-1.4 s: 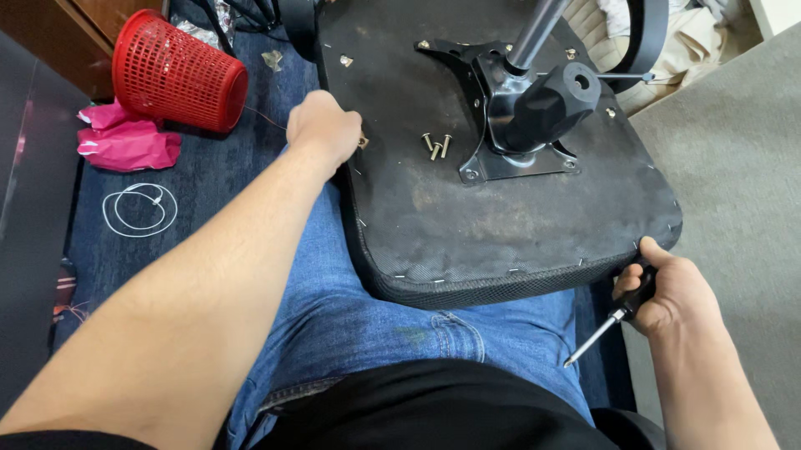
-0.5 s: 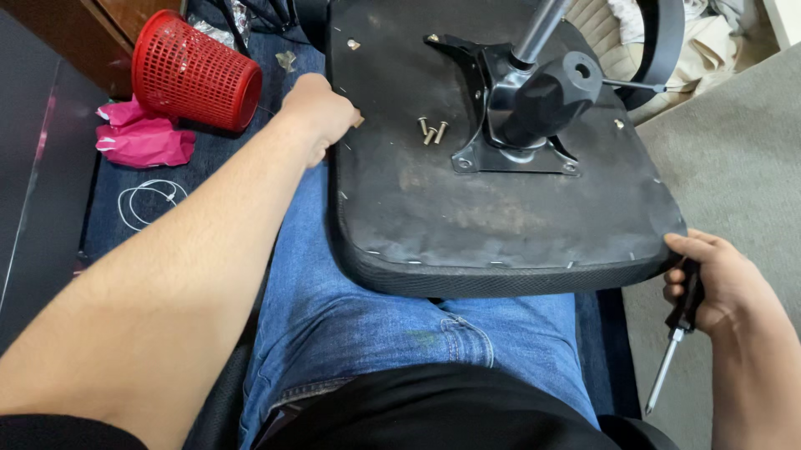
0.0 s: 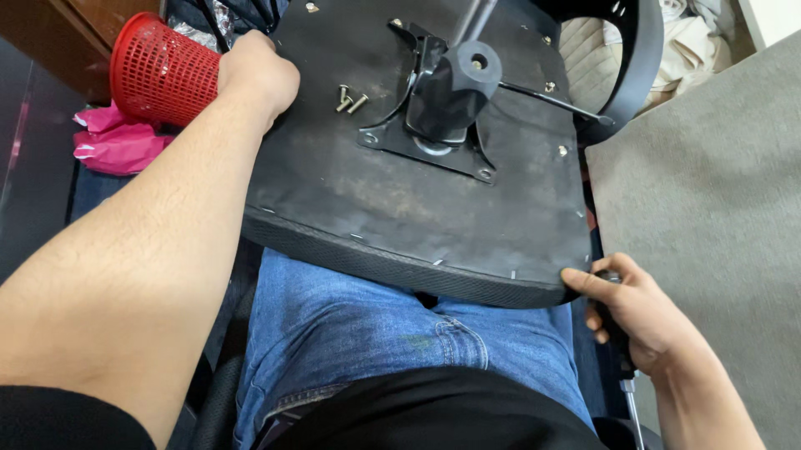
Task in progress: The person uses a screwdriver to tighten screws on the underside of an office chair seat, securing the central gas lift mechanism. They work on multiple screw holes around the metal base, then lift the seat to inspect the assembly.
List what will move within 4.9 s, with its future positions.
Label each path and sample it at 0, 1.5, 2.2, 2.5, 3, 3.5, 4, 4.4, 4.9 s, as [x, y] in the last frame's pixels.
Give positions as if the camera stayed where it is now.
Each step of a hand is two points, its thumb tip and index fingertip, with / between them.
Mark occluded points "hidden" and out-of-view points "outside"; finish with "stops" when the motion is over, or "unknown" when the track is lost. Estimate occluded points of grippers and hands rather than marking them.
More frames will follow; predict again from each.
black office chair: [419, 125] [411, 136] [409, 124] [399, 122] stops
black-handled screwdriver: [625, 363] [631, 316] [692, 143] [689, 146] [687, 140] [684, 133] [681, 113] stops
left hand: [276, 69]/[270, 47] [288, 88]/[266, 64] [560, 193]/[586, 162] [549, 199]/[570, 171] [543, 194]/[573, 156] [543, 191]/[572, 150] stops
right hand: [567, 275]/[582, 279] [562, 220]/[572, 247] [769, 90]/outside [744, 99]/[792, 91] [728, 94]/[774, 87] [717, 89]/[760, 77] [706, 68]/[752, 35] [701, 87]/[757, 38] [717, 82]/[772, 34]

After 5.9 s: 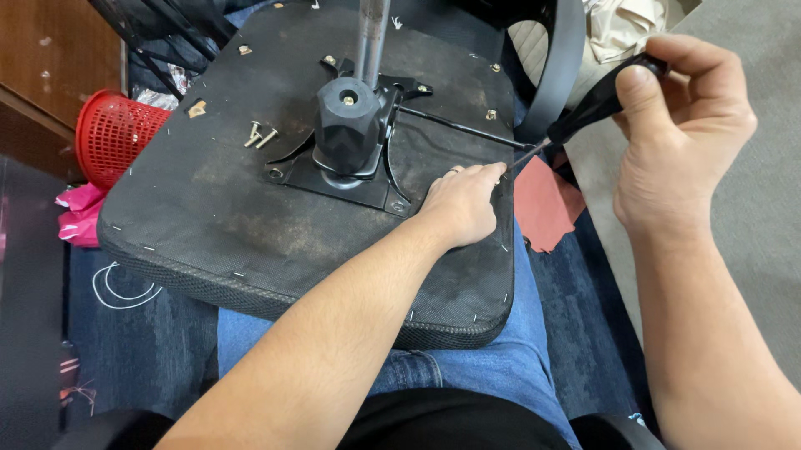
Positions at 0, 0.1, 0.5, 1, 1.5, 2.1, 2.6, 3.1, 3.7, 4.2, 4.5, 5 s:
black-handled screwdriver: [574, 121] [575, 119] [570, 125] [566, 127] [561, 121] [556, 122] [554, 122] [559, 122] [555, 122] [554, 123] [550, 130] [558, 123]
left hand: [479, 202]/[498, 163] [478, 202]/[499, 163] [478, 201]/[498, 162] [477, 204]/[499, 163] [477, 207]/[498, 169] [479, 208]/[498, 171] [479, 208]/[498, 169] [480, 210]/[499, 171] [481, 211]/[500, 170] [483, 212]/[500, 175] [504, 196]/[511, 161] [559, 147]/[546, 123]
right hand: [624, 72]/[651, 49] [626, 71]/[651, 48] [617, 81]/[643, 58] [609, 83]/[629, 64] [603, 75]/[615, 42] [584, 69]/[596, 47] [583, 73]/[592, 48] [607, 68]/[610, 41] [605, 69]/[600, 43] [607, 79]/[603, 59] [584, 81]/[596, 64] [588, 80]/[601, 65]

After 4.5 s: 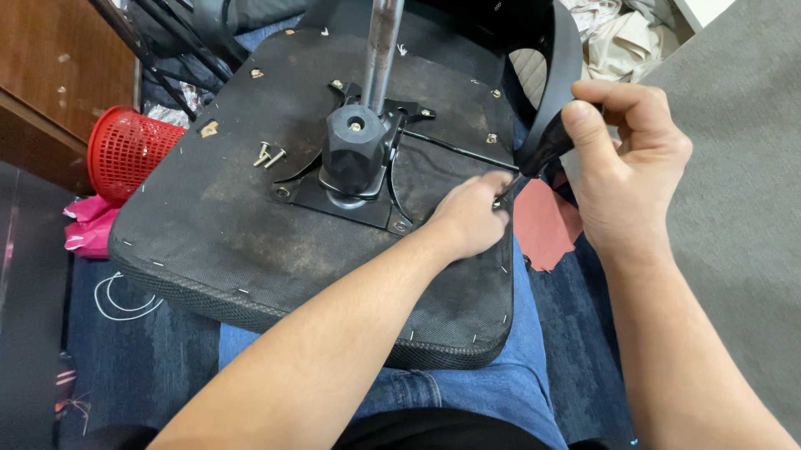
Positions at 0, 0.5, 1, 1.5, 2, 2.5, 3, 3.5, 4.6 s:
black-handled screwdriver: [542, 153] [550, 146] [552, 142] [554, 139] [552, 139] [553, 143] [554, 148] [553, 150] [548, 157]
left hand: [501, 213]/[508, 179] [552, 168]/[540, 144] [553, 165]/[548, 136] [546, 161]/[547, 134] [550, 159]/[550, 130] [551, 170]/[550, 134] [557, 174]/[548, 138] [562, 178]/[532, 145] [555, 188]/[528, 157]
right hand: [573, 108]/[584, 93] [576, 108]/[589, 94] [587, 106]/[596, 85] [599, 100]/[604, 77] [593, 111]/[591, 86] [589, 115]/[590, 90] [578, 115]/[579, 98] [579, 124]/[583, 94] [575, 123]/[583, 103]

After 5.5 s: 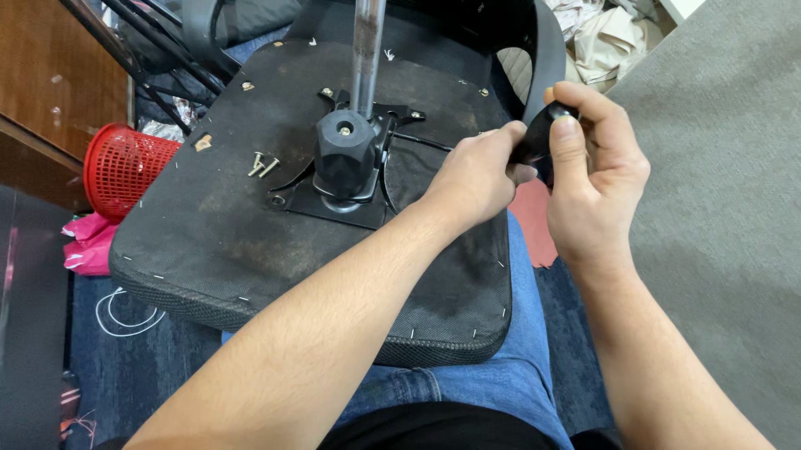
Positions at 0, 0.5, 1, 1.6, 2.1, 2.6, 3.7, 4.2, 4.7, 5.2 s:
left hand: [532, 171]/[523, 147] [534, 171]/[531, 142] [542, 180]/[539, 148] [541, 176]/[539, 145] [537, 176]/[532, 144] [542, 177]/[535, 143] [535, 179]/[533, 149] [526, 177]/[533, 147] [532, 178]/[538, 147] [537, 183]/[536, 156]

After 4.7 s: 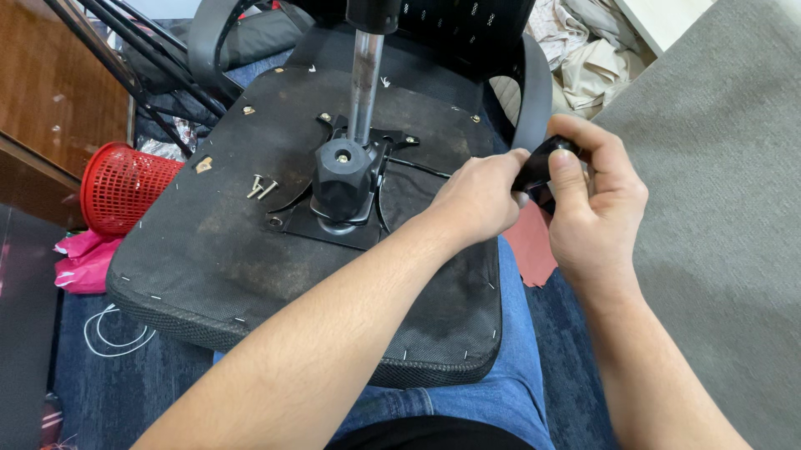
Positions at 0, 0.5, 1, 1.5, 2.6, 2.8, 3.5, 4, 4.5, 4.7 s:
left hand: [525, 197]/[530, 168] [529, 202]/[528, 176] [538, 208]/[516, 175] [534, 206]/[511, 174] [537, 206]/[518, 178] [539, 199]/[521, 168] [529, 192]/[529, 167] [529, 195]/[523, 161] [534, 200]/[520, 168] [528, 199]/[517, 173]
right hand: [558, 153]/[562, 125] [550, 159]/[552, 134] [553, 163]/[557, 141] [556, 158]/[563, 126] [558, 150]/[563, 124] [558, 148]/[563, 120] [564, 142]/[569, 122] [549, 147]/[551, 123] stops

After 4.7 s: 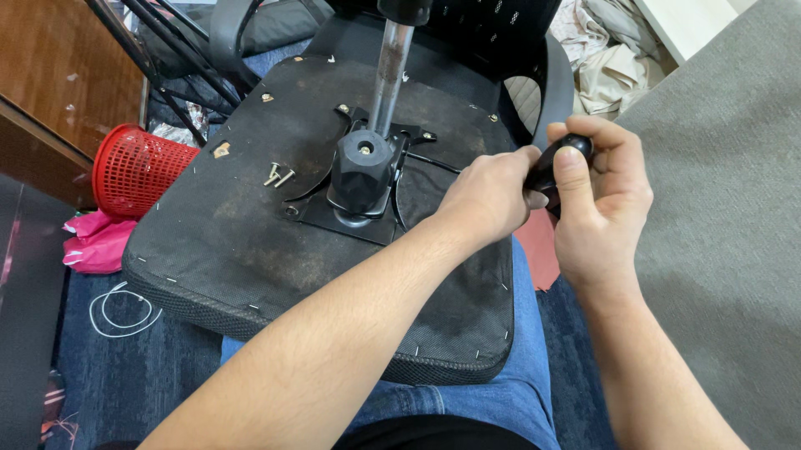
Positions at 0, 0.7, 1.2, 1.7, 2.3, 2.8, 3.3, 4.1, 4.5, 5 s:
right hand: [563, 151]/[574, 123] [560, 157]/[566, 127] [565, 155]/[569, 125] [564, 154]/[572, 125] [563, 156]/[573, 129] [559, 158]/[569, 126] [576, 154]/[579, 132] [586, 152]/[589, 129] [579, 159]/[591, 133] [580, 157]/[593, 127]

